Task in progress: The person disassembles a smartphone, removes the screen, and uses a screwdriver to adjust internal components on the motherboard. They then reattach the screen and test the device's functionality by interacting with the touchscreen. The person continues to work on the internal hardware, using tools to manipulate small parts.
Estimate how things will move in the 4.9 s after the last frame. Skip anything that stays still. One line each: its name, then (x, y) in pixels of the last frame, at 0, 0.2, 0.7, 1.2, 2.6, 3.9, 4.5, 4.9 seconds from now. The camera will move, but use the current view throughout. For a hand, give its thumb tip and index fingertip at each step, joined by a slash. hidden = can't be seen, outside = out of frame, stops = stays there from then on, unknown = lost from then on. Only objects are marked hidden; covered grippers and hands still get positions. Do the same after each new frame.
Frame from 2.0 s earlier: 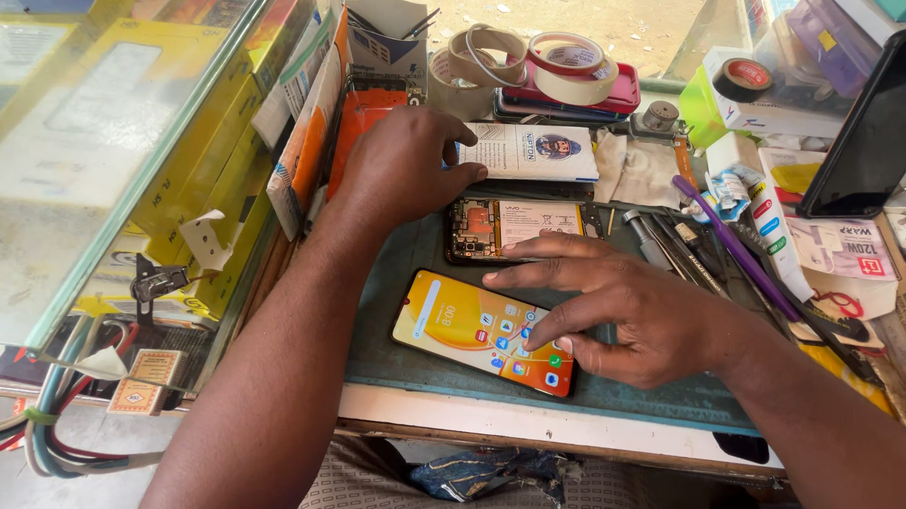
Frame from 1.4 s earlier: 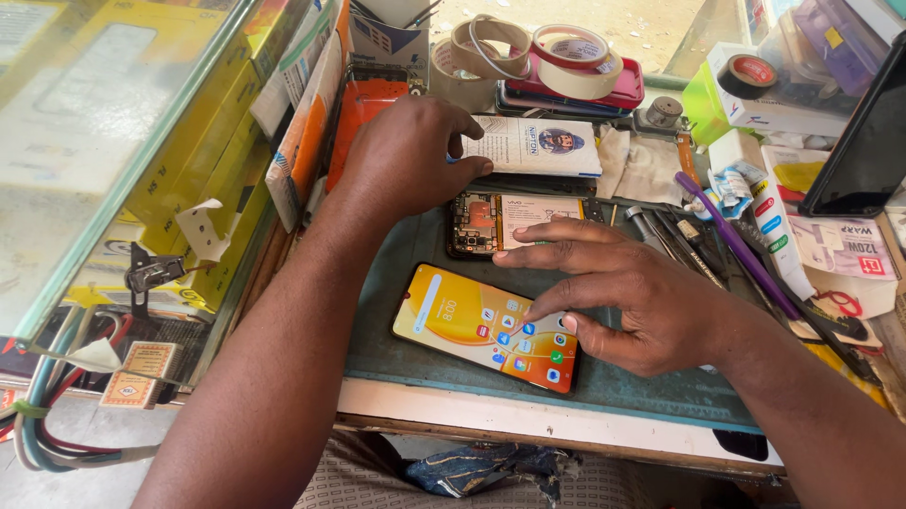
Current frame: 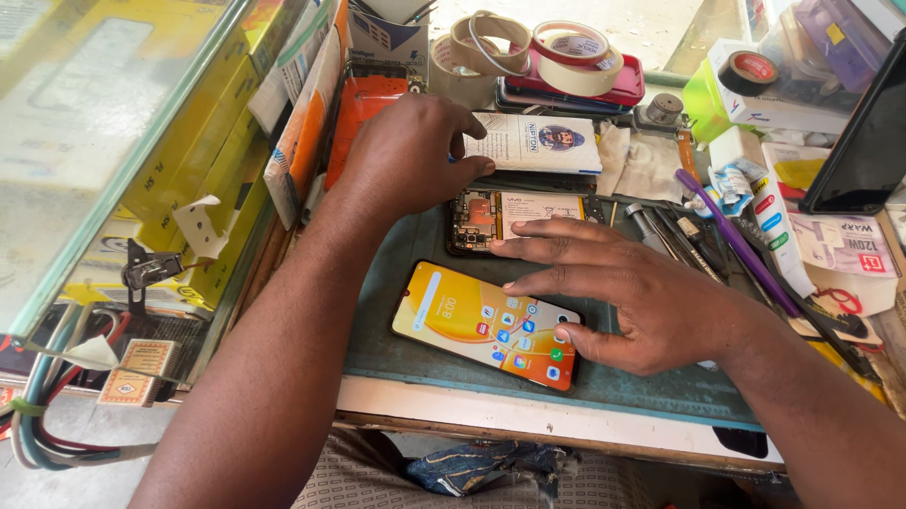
right hand: (569, 334)/(507, 288) (572, 333)/(509, 294) (553, 352)/(497, 289) (559, 338)/(505, 281) (534, 369)/(486, 312) (543, 367)/(503, 333) (554, 336)/(511, 308) (560, 364)/(519, 352)

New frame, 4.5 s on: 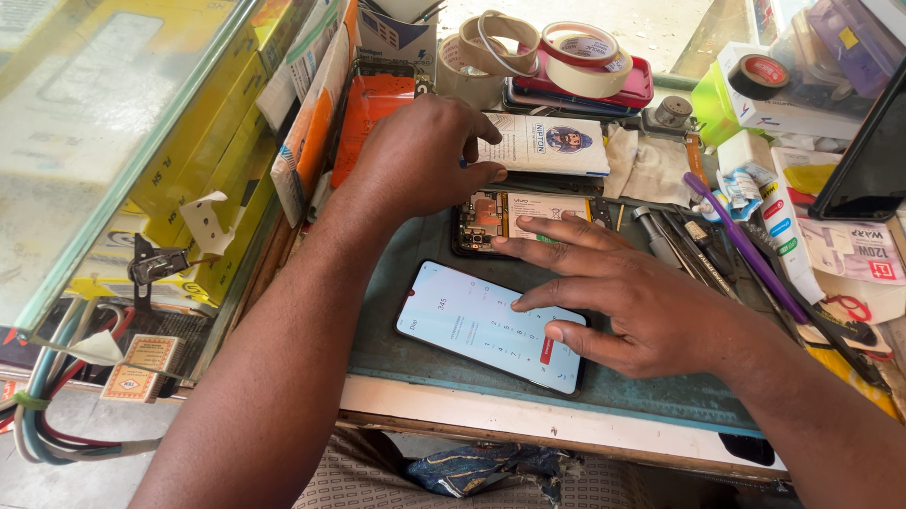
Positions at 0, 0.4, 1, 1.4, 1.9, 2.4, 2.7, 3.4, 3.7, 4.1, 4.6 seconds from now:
right hand: (561, 340)/(519, 311) (568, 368)/(527, 355) (565, 349)/(531, 334) (564, 327)/(539, 313) (570, 334)/(542, 319) (570, 339)/(529, 321) (548, 374)/(494, 338) (564, 324)/(529, 305) (586, 328)/(555, 319) (601, 343)/(581, 344) (602, 351)/(575, 356)

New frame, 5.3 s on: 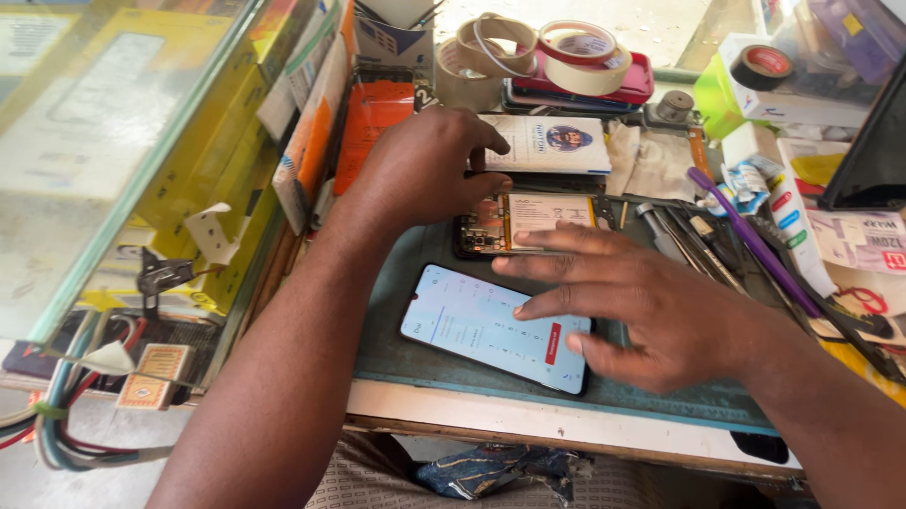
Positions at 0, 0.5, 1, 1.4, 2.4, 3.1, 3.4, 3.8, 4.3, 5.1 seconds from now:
opened phone with blue motherboard and white battery: hidden hidden hidden hidden hidden hidden hidden (553, 234) (563, 252) (610, 231)
left hand: (500, 189)/(499, 153) (495, 187)/(496, 153) (494, 187)/(494, 152) (498, 188)/(497, 153) (498, 193)/(497, 157) (501, 196)/(499, 160) (516, 181)/(510, 153) (518, 164)/(534, 206) (533, 205)/(547, 208) (578, 206)/(581, 178)
right hand: (578, 348)/(522, 317) (559, 388)/(490, 331) (552, 369)/(493, 322) (553, 356)/(502, 305) (537, 385)/(516, 292) (528, 375)/(500, 304) (540, 335)/(520, 287) (635, 242)/(620, 236) (573, 307)/(581, 210) (606, 230)/(630, 200)

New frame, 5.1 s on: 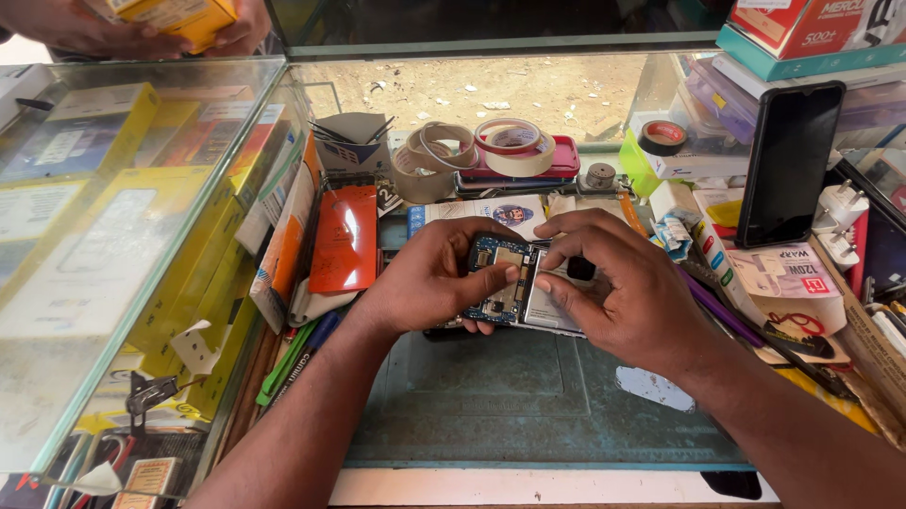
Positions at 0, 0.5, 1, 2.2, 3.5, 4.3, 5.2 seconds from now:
opened phone with blue motherboard and white battery: (545, 290) (553, 295) (554, 297) (541, 308) (537, 310) (532, 313) (535, 318)
left hand: (513, 273)/(518, 247) (532, 288)/(533, 257) (533, 292)/(536, 258) (516, 295)/(516, 273) (515, 290)/(511, 278) (509, 292)/(510, 282) (501, 287)/(499, 283)
right hand: (540, 289)/(553, 262) (545, 285)/(552, 268) (541, 289)/(549, 270) (533, 310)/(533, 262) (531, 313)/(527, 261) (529, 316)/(534, 274) (530, 313)/(534, 277)

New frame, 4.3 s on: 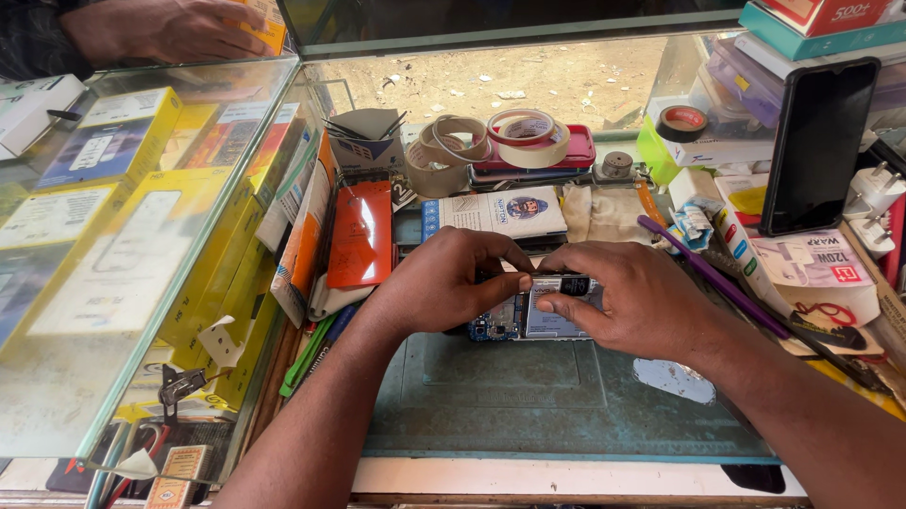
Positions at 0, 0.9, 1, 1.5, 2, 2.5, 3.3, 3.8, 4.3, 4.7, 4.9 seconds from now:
opened phone with blue motherboard and white battery: (544, 307) (546, 312) (548, 310) (548, 327) stops
left hand: (519, 286)/(521, 275) (511, 280)/(510, 277) (508, 281)/(507, 276) (514, 306)/(510, 290) (510, 309)/(509, 296) stops
right hand: (541, 310)/(546, 267) (542, 306)/(545, 271) (541, 306)/(546, 272) (537, 321)/(538, 281) (537, 323)/(538, 289) stops

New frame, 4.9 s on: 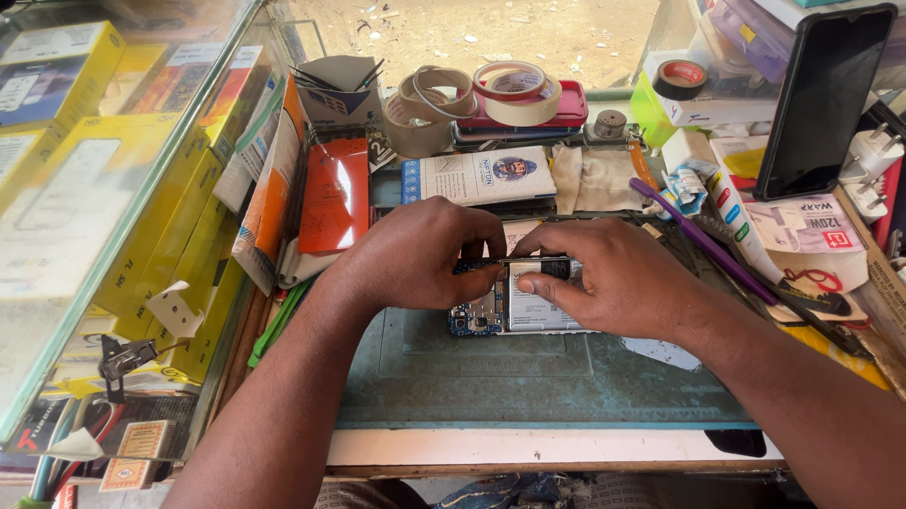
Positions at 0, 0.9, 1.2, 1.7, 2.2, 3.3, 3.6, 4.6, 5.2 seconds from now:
opened phone with blue motherboard and white battery: (528, 297) (517, 307) (521, 300) (516, 276) (517, 276) (530, 256) (522, 260) (519, 345) (512, 355)
left hand: (493, 280)/(492, 262) (469, 253)/(470, 248) (477, 252)/(456, 273) (479, 270)/(454, 266) (482, 276)/(457, 260) (497, 255)/(485, 197) (484, 244)/(482, 200) (481, 285)/(443, 294) (460, 328)/(443, 312)
right hand: (522, 290)/(524, 253) (512, 295)/(509, 263) (519, 283)/(513, 250) (520, 266)/(525, 237) (520, 265)/(526, 237) (534, 241)/(533, 224) (531, 243)/(530, 228) (512, 328)/(491, 302) (633, 237)/(642, 229)

